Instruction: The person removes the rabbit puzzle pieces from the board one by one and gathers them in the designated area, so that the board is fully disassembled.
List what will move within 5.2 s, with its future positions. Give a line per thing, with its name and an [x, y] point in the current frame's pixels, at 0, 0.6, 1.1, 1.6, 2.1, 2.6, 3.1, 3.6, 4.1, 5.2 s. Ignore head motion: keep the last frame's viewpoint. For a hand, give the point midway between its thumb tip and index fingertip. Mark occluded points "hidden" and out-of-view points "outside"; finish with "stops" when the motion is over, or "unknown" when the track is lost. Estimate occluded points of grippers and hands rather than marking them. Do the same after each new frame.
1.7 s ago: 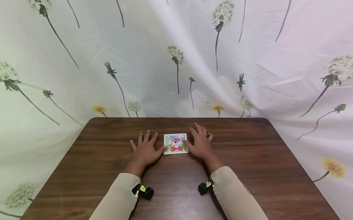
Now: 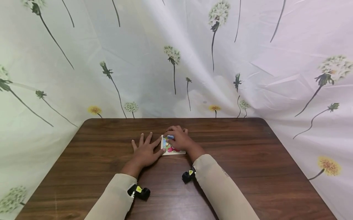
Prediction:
blue and green corner puzzle piece: [166, 139] [166, 139] [166, 138] [166, 138] [166, 138] [167, 137] [167, 137] [165, 138] [172, 137] [189, 136]
right hand: [158, 138] [158, 138] [158, 138] [158, 138] [157, 138] [157, 138] [158, 138] [158, 137] [167, 135] [183, 137]

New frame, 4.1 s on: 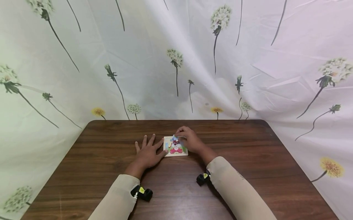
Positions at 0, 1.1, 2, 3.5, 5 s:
blue and green corner puzzle piece: [175, 139] [192, 137] [191, 140] hidden hidden
left hand: [158, 144] [179, 155] [181, 159] stops
right hand: [169, 137] [186, 138] [186, 141] [175, 138] [169, 140]

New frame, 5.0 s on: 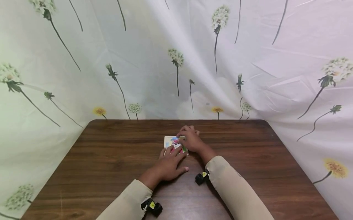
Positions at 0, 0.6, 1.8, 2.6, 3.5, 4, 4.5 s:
blue and pink edge puzzle piece: [175, 139] [175, 139] [175, 139] [176, 137] [183, 134] [190, 134] [198, 136]
right hand: [170, 139] [170, 138] [169, 139] [171, 137] [177, 134] [184, 134] [192, 136]

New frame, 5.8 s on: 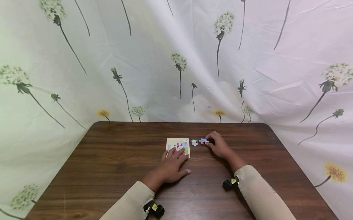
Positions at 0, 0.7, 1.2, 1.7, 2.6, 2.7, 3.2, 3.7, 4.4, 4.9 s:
right hand: [198, 141] [198, 142] [198, 142] [198, 142] [196, 140] [197, 140] [193, 138] [183, 140] [177, 141] [175, 144]

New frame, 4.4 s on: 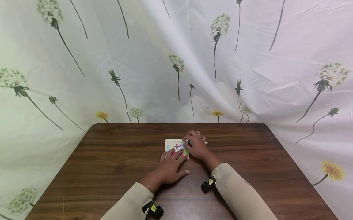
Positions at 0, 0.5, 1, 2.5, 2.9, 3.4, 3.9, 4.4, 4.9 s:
blue and yellow corner puzzle piece: [183, 144] [184, 144] [184, 144] [184, 143] [188, 141] [199, 140] [209, 141] [211, 142] [212, 143]
right hand: [176, 142] [174, 144] [174, 144] [176, 140] [179, 139] [191, 139] [201, 139] [203, 141] [203, 141]

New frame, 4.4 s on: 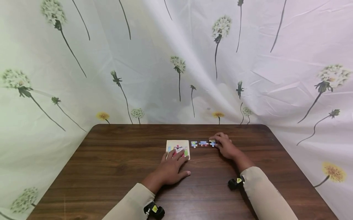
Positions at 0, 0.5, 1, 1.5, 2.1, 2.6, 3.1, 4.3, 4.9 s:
left hand: [182, 164] [183, 164] [182, 164] [182, 164] [182, 164] [181, 163] [174, 168] stops
right hand: [204, 142] [204, 142] [203, 143] [203, 143] [202, 141] [202, 139] [193, 136] [165, 148] [165, 148]

